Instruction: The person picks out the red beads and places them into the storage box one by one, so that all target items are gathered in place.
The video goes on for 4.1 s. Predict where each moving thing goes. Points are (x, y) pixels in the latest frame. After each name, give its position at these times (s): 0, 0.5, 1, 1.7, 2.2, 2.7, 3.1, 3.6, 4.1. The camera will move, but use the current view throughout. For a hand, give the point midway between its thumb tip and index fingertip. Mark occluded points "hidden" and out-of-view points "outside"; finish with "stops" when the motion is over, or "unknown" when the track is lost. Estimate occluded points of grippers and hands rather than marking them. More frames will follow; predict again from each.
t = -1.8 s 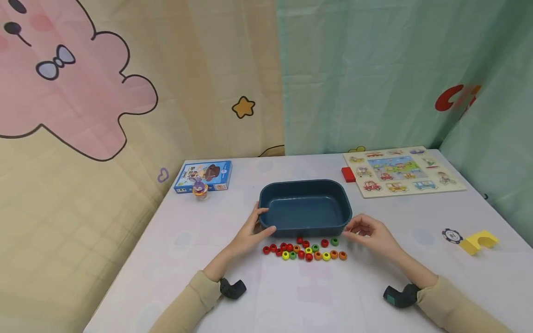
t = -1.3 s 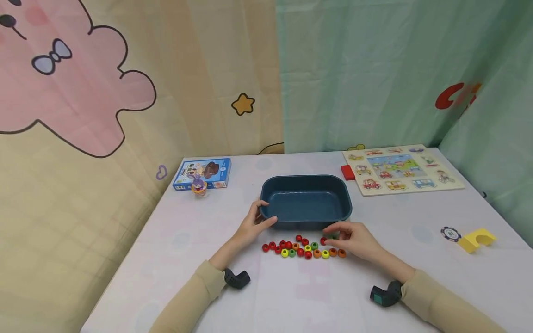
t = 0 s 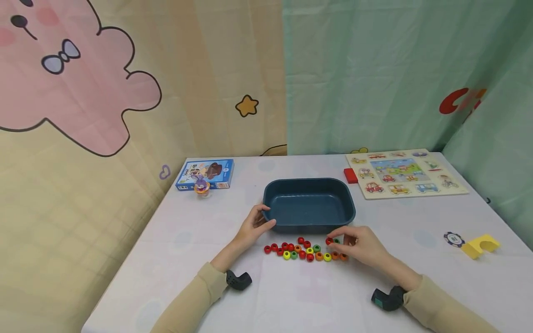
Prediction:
red bead: (329, 241) (300, 186) (277, 188) (280, 200) stops
right hand: (328, 244) (301, 189) (274, 186) (277, 202) (281, 190) (302, 238) (304, 243) stops

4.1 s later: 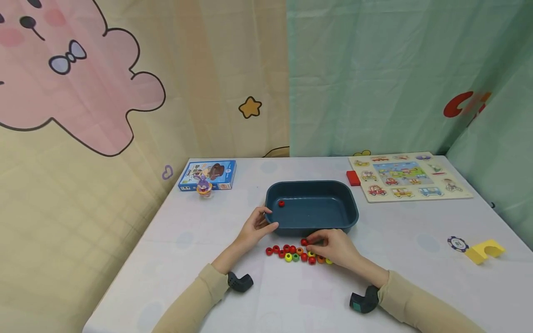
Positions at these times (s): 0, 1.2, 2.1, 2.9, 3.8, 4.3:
red bead: (311, 243) (290, 186) (285, 202) stops
right hand: (306, 247) (287, 186) (284, 201) (297, 197) (304, 246) (305, 246)

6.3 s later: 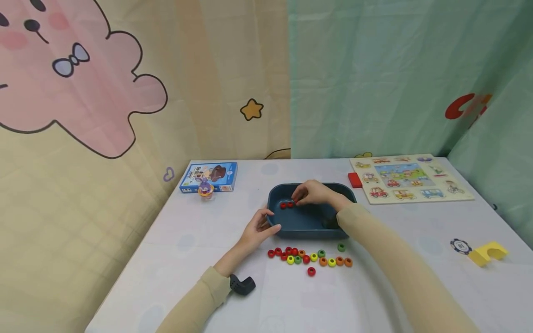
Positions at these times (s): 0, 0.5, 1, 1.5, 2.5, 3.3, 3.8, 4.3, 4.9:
red bead: (311, 272) (311, 272) (311, 272) (311, 272) (311, 271) (315, 250) (310, 197) (305, 197) (305, 203)
right hand: (293, 203) (292, 202) (295, 199) (308, 213) (309, 273) (315, 253) (308, 197) (303, 197) (303, 203)

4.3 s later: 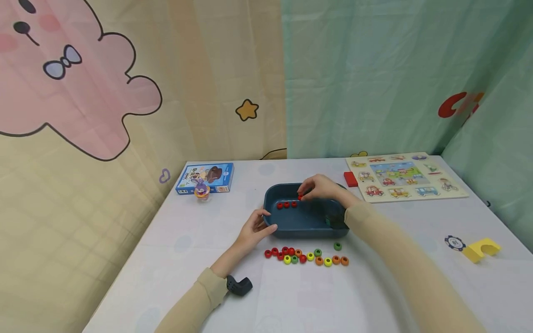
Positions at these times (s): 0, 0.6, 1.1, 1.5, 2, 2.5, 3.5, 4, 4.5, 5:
red bead: (302, 259) (302, 259) (302, 259) (302, 259) (302, 259) (303, 259) (301, 241) (296, 189) (305, 194) (307, 202)
right hand: (299, 197) (299, 203) (296, 194) (300, 215) (300, 260) (299, 263) (297, 243) (292, 190) (303, 195) (303, 204)

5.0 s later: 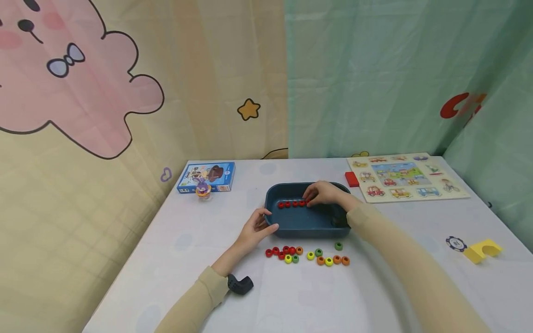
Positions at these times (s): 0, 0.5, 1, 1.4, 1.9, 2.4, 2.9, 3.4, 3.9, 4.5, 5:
red bead: (292, 251) (292, 251) (292, 251) (292, 251) (292, 250) (292, 248) (291, 243) (283, 190) (281, 200) (279, 209) (279, 212)
right hand: (304, 203) (306, 197) (301, 213) (292, 250) (289, 252) (288, 251) (288, 245) (279, 191) (275, 199) (275, 209) (275, 211)

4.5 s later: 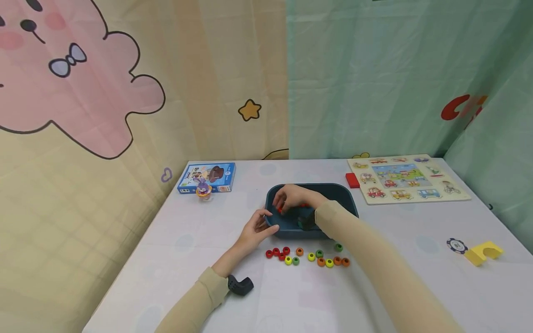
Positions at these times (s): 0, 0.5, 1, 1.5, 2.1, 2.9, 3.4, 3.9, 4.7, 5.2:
red bead: (286, 251) (286, 251) (286, 251) (286, 251) (286, 250) (286, 249) (286, 245) (285, 191) (285, 207) (286, 211)
right hand: (276, 210) (275, 212) (273, 194) (284, 234) (283, 252) (283, 251) (283, 247) (283, 193) (283, 209) (284, 212)

